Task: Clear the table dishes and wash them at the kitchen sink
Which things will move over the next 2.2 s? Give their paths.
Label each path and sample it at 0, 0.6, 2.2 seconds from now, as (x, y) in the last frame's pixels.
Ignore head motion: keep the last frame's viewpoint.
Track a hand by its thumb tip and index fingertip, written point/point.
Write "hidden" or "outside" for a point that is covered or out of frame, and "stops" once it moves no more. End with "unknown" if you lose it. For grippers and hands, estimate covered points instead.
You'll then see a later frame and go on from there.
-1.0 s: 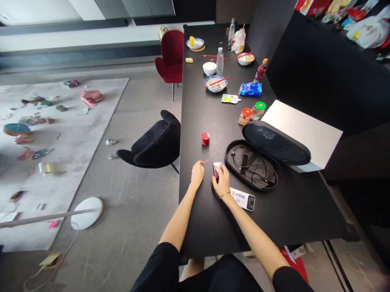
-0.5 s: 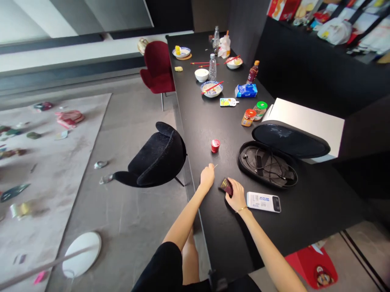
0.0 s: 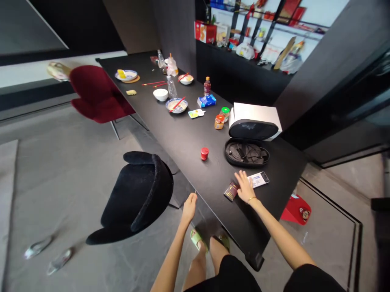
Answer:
black hard-shell case: (249, 144) (249, 144) (246, 152)
left hand: (196, 195)/(195, 202) (230, 134)/(224, 130) (245, 103)/(237, 103)
right hand: (242, 188)/(237, 173) (259, 170)/(272, 172) (262, 163)/(259, 167)

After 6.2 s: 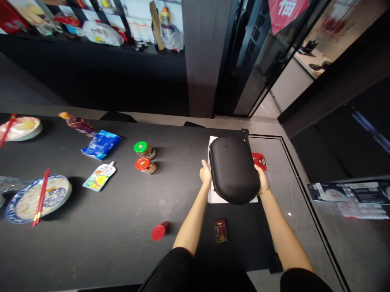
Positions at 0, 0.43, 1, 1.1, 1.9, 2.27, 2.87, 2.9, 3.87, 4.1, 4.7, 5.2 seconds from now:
dark red cigarette pack: (221, 231) (221, 231) (217, 230) (210, 230) (203, 198) (208, 205) (210, 196) (209, 196) hidden hidden hidden (210, 194)
black hard-shell case: (234, 170) (242, 168) stops
flat white box: (219, 182) (228, 186) (221, 175) stops
red-capped toothpick holder: (160, 231) (160, 231) (159, 235) (159, 234) (196, 192) (199, 198) (202, 193) stops
orange-lidded sauce jar: (145, 166) (145, 166) (145, 166) (145, 166) (145, 166) (145, 166) (145, 166) (145, 166) (139, 169) (140, 167) (176, 167) (206, 170)
green-lidded sauce jar: (144, 150) (144, 150) (144, 150) (144, 150) (144, 150) (144, 150) (144, 150) (144, 150) (146, 146) (162, 140) (191, 185) (210, 206)
right hand: (253, 166)/(246, 165) (267, 171)/(259, 168) (211, 234)/(218, 220) (206, 232)/(212, 218) (197, 207)/(201, 188) (203, 224)/(204, 195) (207, 204)/(209, 187) (208, 206)/(210, 187) (141, 149)/(148, 139) (156, 144)/(167, 132) (186, 190)/(196, 175) (212, 210)/(222, 197)

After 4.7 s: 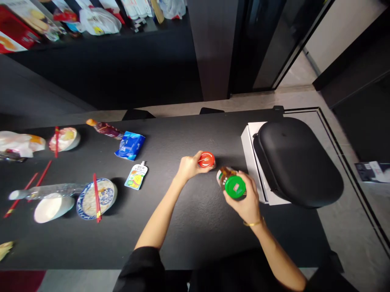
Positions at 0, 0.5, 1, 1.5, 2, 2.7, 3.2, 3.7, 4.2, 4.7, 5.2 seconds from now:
orange-lidded sauce jar: (207, 161) (239, 161) (235, 161) stops
green-lidded sauce jar: (231, 183) (256, 206) (293, 250) outside outside (232, 163) (231, 145) (236, 147) stops
yellow and white drink pouch: (136, 176) (136, 176) (136, 176) (136, 176) (136, 176) (136, 176) (136, 176) (136, 176) (132, 175) (135, 189) (142, 212)
left hand: (212, 167)/(203, 156) (245, 167)/(235, 154) (231, 192)/(241, 203) (337, 270)/(319, 278) outside (214, 260)/(215, 269) (194, 210)/(193, 219) (178, 190)/(180, 188) (134, 182)/(127, 172) (127, 203)/(130, 195) (68, 237)/(77, 229)
right hand: (228, 191)/(237, 173) (263, 214)/(273, 197) (302, 286)/(321, 263) outside outside (229, 183)/(235, 160) (226, 151)/(234, 143) (173, 185)/(170, 191) (158, 172)/(159, 181) unknown

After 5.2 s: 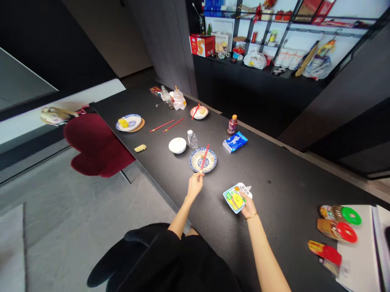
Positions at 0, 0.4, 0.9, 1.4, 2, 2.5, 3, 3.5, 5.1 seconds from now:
yellow and white drink pouch: (236, 197) (192, 167) (177, 147) (176, 136) (174, 144) stops
eaten corn cob: (140, 148) (140, 148) (140, 148) (141, 148) (173, 141) hidden hidden hidden hidden
red chopsticks: (204, 159) (204, 159) (204, 159) (204, 159) (204, 159) (204, 159) (204, 159) (204, 159) (183, 132)
left hand: (201, 176)/(204, 175) (166, 156)/(170, 155) (159, 147)/(163, 146) (140, 149)/(140, 144) (164, 140)/(169, 137) (169, 139)/(173, 137) (169, 139)/(172, 141) (170, 143)/(172, 145) (162, 125)/(163, 127)
right hand: (239, 191)/(239, 189) (190, 160)/(193, 157) (175, 140)/(174, 139) (172, 130)/(176, 133) (170, 138)/(176, 140) (176, 140)/(179, 141) (175, 142)/(181, 141) (171, 145)/(172, 147) (172, 132)/(175, 134)

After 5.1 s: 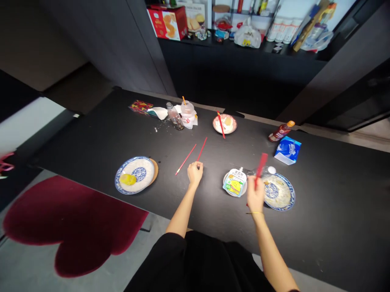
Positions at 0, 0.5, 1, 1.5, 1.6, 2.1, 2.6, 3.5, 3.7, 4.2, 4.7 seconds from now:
red chopsticks: (259, 172) (196, 150) (220, 127) (219, 122) (219, 122) (218, 135) (170, 162) (177, 194) (179, 200) (242, 246) (313, 223)
pink patterned bowl: (225, 123) (225, 123) (225, 123) (224, 123) (223, 124) (201, 138) (150, 166) (161, 183) (164, 187) (228, 219) (296, 202)
blue and white plate with corn: (135, 175) (135, 175) (135, 175) (135, 175) (135, 175) (135, 175) (135, 175) (138, 176) (147, 171) (194, 177) (215, 190)
left hand: (200, 164)/(201, 165) (182, 161)/(183, 162) (207, 134)/(208, 139) (218, 126)/(217, 123) (218, 126)/(217, 123) (194, 146)/(193, 139) (142, 178)/(139, 167) (120, 189)/(121, 181) (127, 186)/(129, 175) (180, 189)/(181, 179) (208, 209)/(205, 198)
right hand: (251, 180)/(248, 178) (196, 153)/(197, 154) (219, 125)/(217, 130) unknown

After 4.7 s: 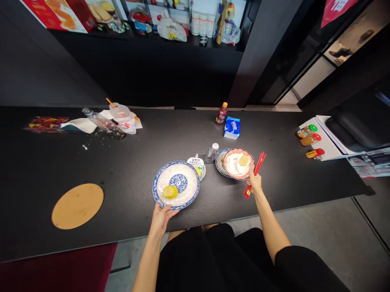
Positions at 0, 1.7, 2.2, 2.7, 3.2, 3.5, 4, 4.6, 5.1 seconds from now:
red chopsticks: (255, 174) (246, 193) (255, 185) (244, 191) (243, 183) (240, 180) (238, 179) (235, 180) (230, 186)
pink patterned bowl: (239, 164) (222, 189) stops
blue and white plate with corn: (176, 185) (167, 174) stops
dirty blue and white plate: (223, 162) (230, 162) (238, 166) (223, 189) (207, 194) (211, 192) (212, 191) (211, 191) (208, 191)
left hand: (172, 205)/(166, 196) (224, 167)/(223, 165) (232, 175)/(227, 165) (220, 203)/(205, 187) (206, 211)/(193, 198) (209, 209)/(197, 196) (211, 207)/(198, 194) (209, 206)/(197, 193) (205, 205)/(193, 192)
right hand: (248, 169)/(253, 175) (240, 188)/(241, 190) (249, 179)/(248, 184) (242, 193)/(238, 188) (238, 180)/(235, 180) (235, 176)/(237, 178) (241, 174)/(239, 175) (239, 178)/(236, 181) (232, 198)/(224, 193)

